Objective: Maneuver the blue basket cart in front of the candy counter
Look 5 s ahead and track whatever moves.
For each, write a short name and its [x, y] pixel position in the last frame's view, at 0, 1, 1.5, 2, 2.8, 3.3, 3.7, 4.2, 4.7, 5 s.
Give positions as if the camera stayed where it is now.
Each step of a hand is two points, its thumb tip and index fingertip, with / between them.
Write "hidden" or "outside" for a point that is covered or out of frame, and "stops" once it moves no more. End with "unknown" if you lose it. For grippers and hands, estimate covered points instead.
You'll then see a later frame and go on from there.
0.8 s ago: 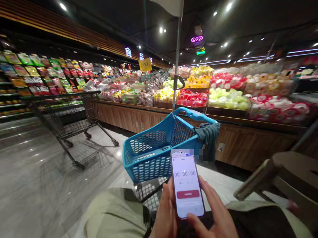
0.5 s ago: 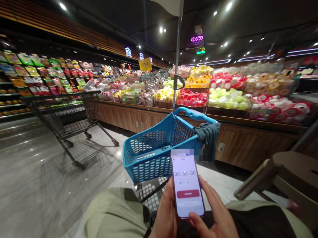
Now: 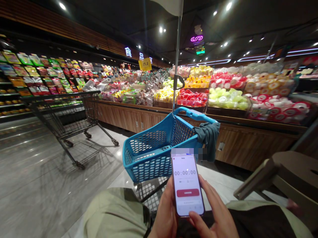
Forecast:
blue basket shopping cart: [161, 148] [161, 148] [164, 145] [164, 145] [168, 145] [168, 145] [169, 145] [170, 144] [176, 146] [181, 146]
grey-blue cleaning cloth: [209, 138] [209, 138] [209, 138] [209, 138] [202, 135] [183, 153] [197, 147] [186, 155] [196, 154] [184, 162]
left hand: [173, 179]/[185, 170] [210, 148]/[210, 139] [175, 150]/[175, 140] [178, 152]/[176, 140] [170, 161]/[166, 146] unknown

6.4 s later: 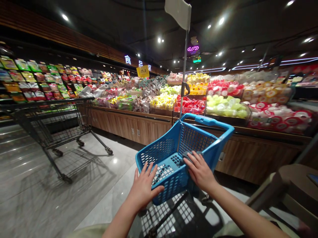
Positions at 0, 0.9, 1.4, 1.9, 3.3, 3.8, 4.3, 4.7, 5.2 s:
grey-blue cleaning cloth: [192, 172] [209, 157] [201, 170] [208, 157] [213, 159] [205, 163] [213, 159] [198, 171] [194, 174]
right hand: [190, 169]/[183, 160] [205, 152]/[202, 142] [194, 162]/[189, 154] [206, 153]/[200, 147] [211, 149]/[204, 144] [204, 156]/[196, 150] [211, 150]/[204, 145] [195, 161]/[188, 154] [193, 164]/[185, 158]

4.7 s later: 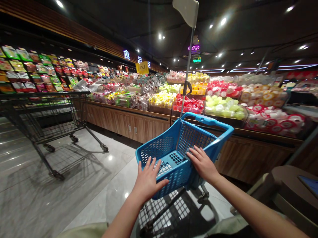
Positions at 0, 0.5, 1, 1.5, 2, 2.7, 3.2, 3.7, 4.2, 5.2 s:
grey-blue cleaning cloth: [196, 171] [192, 173] [183, 181] [194, 172] [173, 187] [198, 169] [205, 164] [200, 169] [211, 159] [188, 178]
left hand: [168, 180]/[160, 161] [164, 176]/[160, 162] [167, 173]/[163, 161] [164, 175]/[162, 164] [168, 178]/[162, 160] unknown
right hand: [193, 161]/[186, 153] [191, 163]/[183, 157] [183, 169]/[176, 162] [192, 165]/[183, 158] [176, 175]/[168, 168] [201, 159]/[192, 153] [198, 150]/[197, 144] [192, 155]/[191, 155] [204, 148]/[202, 147] [183, 165]/[179, 161]

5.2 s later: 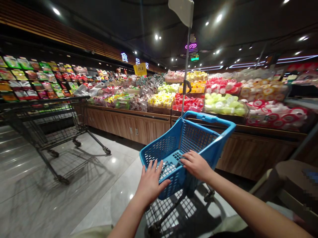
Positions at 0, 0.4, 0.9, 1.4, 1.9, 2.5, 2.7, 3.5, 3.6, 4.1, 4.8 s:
grey-blue cleaning cloth: [190, 177] [211, 158] [206, 164] [190, 178] [177, 188] [194, 172] [204, 165] [207, 163] [199, 170] [176, 188] [211, 158]
right hand: [184, 165]/[181, 161] [206, 149]/[202, 145] [202, 151]/[198, 148] [185, 165]/[180, 160] [173, 175]/[166, 170] [191, 163]/[184, 159] [201, 155]/[195, 151] [202, 152]/[197, 149] [195, 158]/[190, 153] [173, 176]/[166, 170] [209, 149]/[202, 145]

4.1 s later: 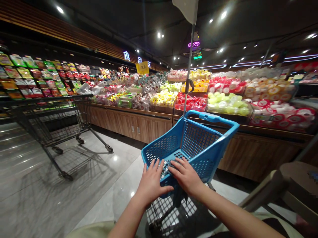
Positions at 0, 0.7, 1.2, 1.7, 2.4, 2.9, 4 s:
grey-blue cleaning cloth: [178, 186] [213, 158] [216, 158] [206, 165] [188, 180] [173, 183] [202, 167]
right hand: [175, 175]/[169, 168] [211, 149]/[204, 144] [212, 146]/[207, 141] [203, 152]/[198, 147] [186, 167]/[179, 160] [172, 180]/[165, 172] [204, 159]/[195, 153]

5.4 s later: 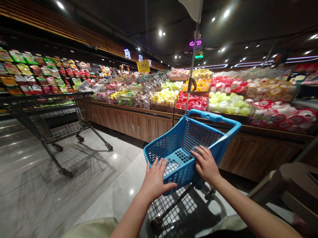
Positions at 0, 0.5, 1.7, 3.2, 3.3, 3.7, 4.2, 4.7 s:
blue basket shopping cart: [186, 153] [186, 153] [182, 154] [177, 155] [175, 157] [173, 156] [170, 156] [170, 155]
grey-blue cleaning cloth: [198, 172] [195, 173] [201, 170] [214, 155] [210, 157] [202, 162] [218, 152] [223, 146]
right hand: [197, 162]/[191, 152] [192, 164]/[186, 157] [199, 157]/[193, 151] [214, 149]/[205, 143] [210, 152]/[202, 145] [204, 156]/[194, 151] [225, 143]/[213, 137] [216, 136]/[211, 129]

